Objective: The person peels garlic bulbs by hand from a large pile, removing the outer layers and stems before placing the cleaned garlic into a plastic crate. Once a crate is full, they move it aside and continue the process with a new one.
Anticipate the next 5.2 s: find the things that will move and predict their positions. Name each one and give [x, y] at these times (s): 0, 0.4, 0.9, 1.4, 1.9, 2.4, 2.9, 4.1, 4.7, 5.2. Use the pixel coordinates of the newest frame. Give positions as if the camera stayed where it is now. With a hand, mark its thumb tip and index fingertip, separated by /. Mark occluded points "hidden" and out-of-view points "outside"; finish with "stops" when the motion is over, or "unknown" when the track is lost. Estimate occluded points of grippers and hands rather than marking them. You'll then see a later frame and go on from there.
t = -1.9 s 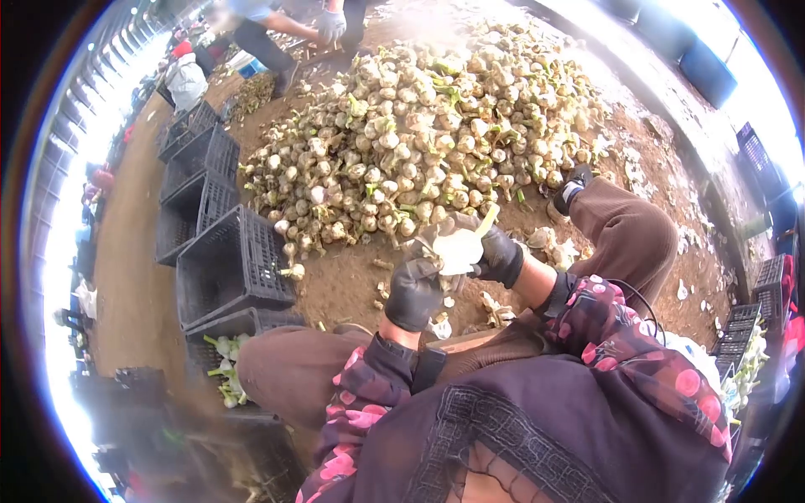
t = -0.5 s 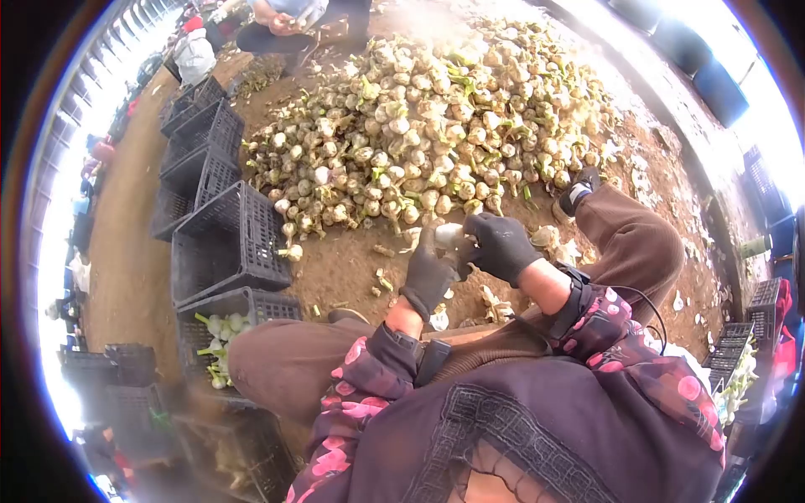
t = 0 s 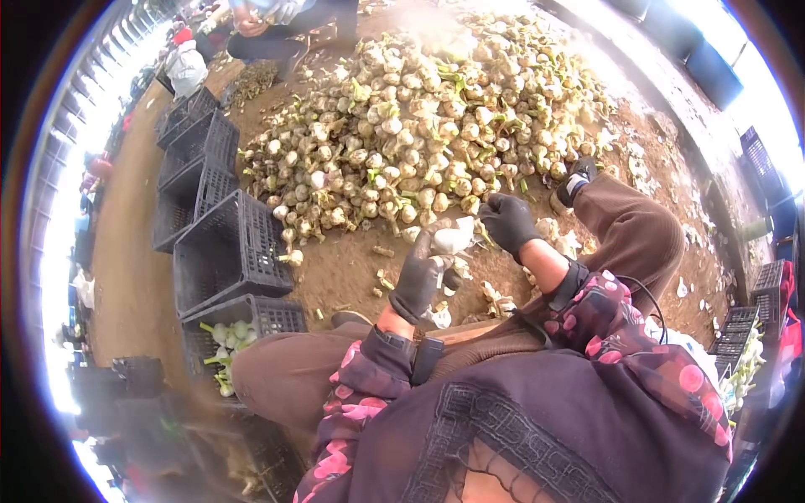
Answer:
garlic bulb: [450, 239] [439, 240] [442, 236] [294, 226] [213, 287] stops
garlic bulb: hidden hidden hidden hidden [374, 111] [394, 164] [401, 216] [422, 222] [442, 231] [430, 225]
left hand: [449, 261]/[450, 226] [441, 256]/[445, 227] [433, 261]/[444, 244] [443, 275]/[446, 271] [409, 272]/[407, 265] [394, 243]/[382, 224] [398, 229]/[402, 210] [408, 233]/[403, 209] [423, 244]/[429, 241] [438, 243]/[431, 214]
right hand: [480, 214]/[488, 216] [448, 247]/[441, 225] [460, 216]/[462, 183] [277, 224]/[275, 211] [379, 127]/[378, 107] [403, 163]/[399, 151] [409, 214]/[404, 175] [430, 233]/[424, 198] [438, 225]/[430, 213] [440, 212]/[430, 208]

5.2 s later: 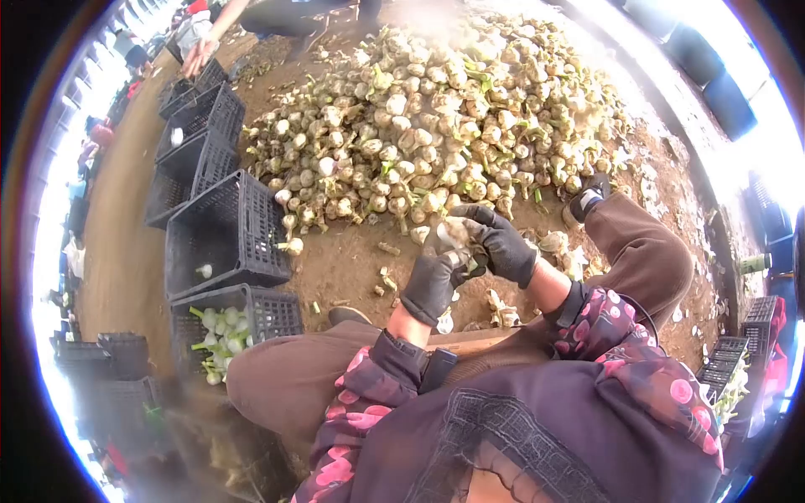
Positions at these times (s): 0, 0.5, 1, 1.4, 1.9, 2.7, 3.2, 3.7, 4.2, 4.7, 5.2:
garlic bulb: [453, 234] [457, 236] [456, 254] [415, 247] [224, 302] hidden hidden hidden hidden hidden hidden
garlic bulb: hidden hidden hidden hidden hidden [420, 196] [449, 222] [455, 226] [451, 227] [473, 239] [443, 234]
left hand: [461, 253]/[454, 221] [462, 261]/[445, 221] [460, 255]/[466, 243] [419, 256]/[419, 244] [402, 262]/[398, 256] [423, 234]/[408, 212] [433, 231]/[439, 222] [442, 239]/[445, 214] [440, 238]/[441, 211] [442, 262]/[444, 252] [458, 253]/[447, 217]
right hand: [466, 221]/[454, 215] [477, 232]/[485, 231] [494, 226]/[496, 214] [420, 232]/[410, 224] [293, 254]/[293, 240] [434, 187]/[443, 186] [448, 246]/[442, 198] [459, 246]/[452, 194] [468, 220]/[460, 208] [479, 204]/[462, 208] [462, 225]/[453, 218]

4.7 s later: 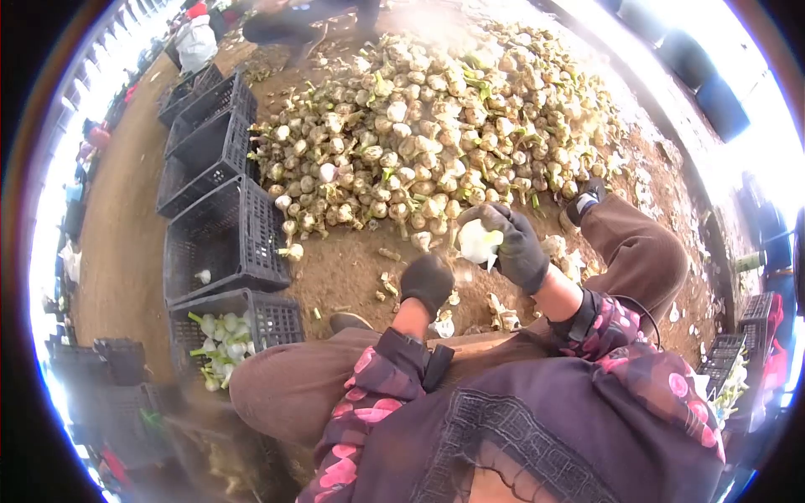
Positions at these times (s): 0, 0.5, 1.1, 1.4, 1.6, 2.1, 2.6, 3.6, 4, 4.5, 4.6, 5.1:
garlic bulb: [478, 241] [447, 238] [464, 246] [465, 257] [453, 254] [224, 304] hidden hidden hidden hidden hidden hidden
garlic bulb: hidden hidden hidden hidden hidden hidden [485, 137] [444, 228] [443, 235] [466, 258] [462, 263] [456, 238]
left hand: [444, 266]/[446, 257] [462, 256]/[451, 221] [467, 269]/[460, 226] [463, 288]/[468, 238] [452, 270]/[447, 226] [269, 297]/[267, 289] [381, 249]/[375, 237] [427, 241]/[429, 225] [439, 247]/[433, 211] [441, 260]/[446, 251] [443, 262]/[443, 255] [437, 259]/[428, 229]
right hand: [484, 207]/[467, 212] [466, 228]/[458, 222] [475, 227]/[478, 234] [479, 213]/[481, 212] [466, 225]/[459, 226] [470, 220]/[473, 220] [483, 147]/[488, 130] [448, 249]/[445, 210] [459, 218]/[448, 224] [455, 227]/[449, 239] [457, 233]/[449, 245] [469, 222]/[461, 222]

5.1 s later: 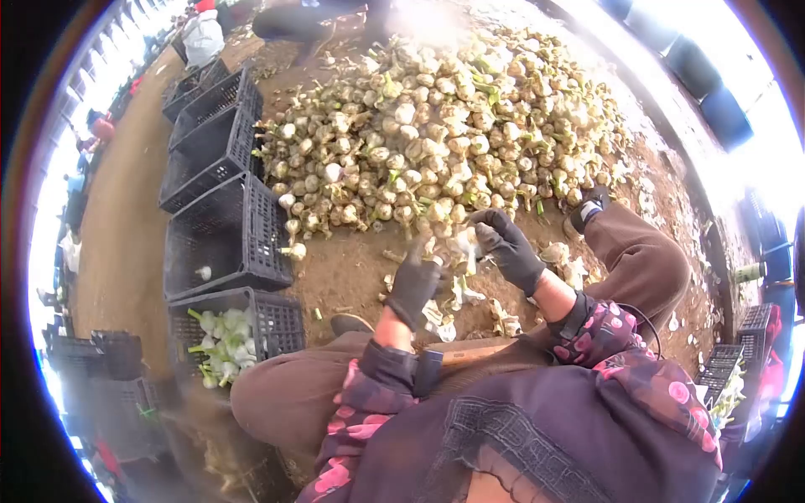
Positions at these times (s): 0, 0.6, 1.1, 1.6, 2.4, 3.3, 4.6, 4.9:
garlic bulb: [463, 243] [452, 247] [490, 272] [283, 282] hidden hidden hidden hidden
garlic bulb: hidden hidden hidden hidden [449, 184] [467, 243] [469, 236] [467, 233]
left hand: [443, 263]/[435, 233] [455, 268]/[442, 228] [478, 298]/[496, 252] [308, 281]/[307, 271] [415, 240]/[401, 223] [457, 242]/[458, 228] [453, 239]/[457, 223] [443, 243]/[441, 212]
right hand: [477, 227]/[469, 227] [468, 256]/[477, 254] [474, 232]/[477, 223] [513, 244]/[513, 241] [453, 174]/[451, 174] [466, 272]/[468, 220] [467, 264]/[468, 214] [470, 235]/[465, 214]

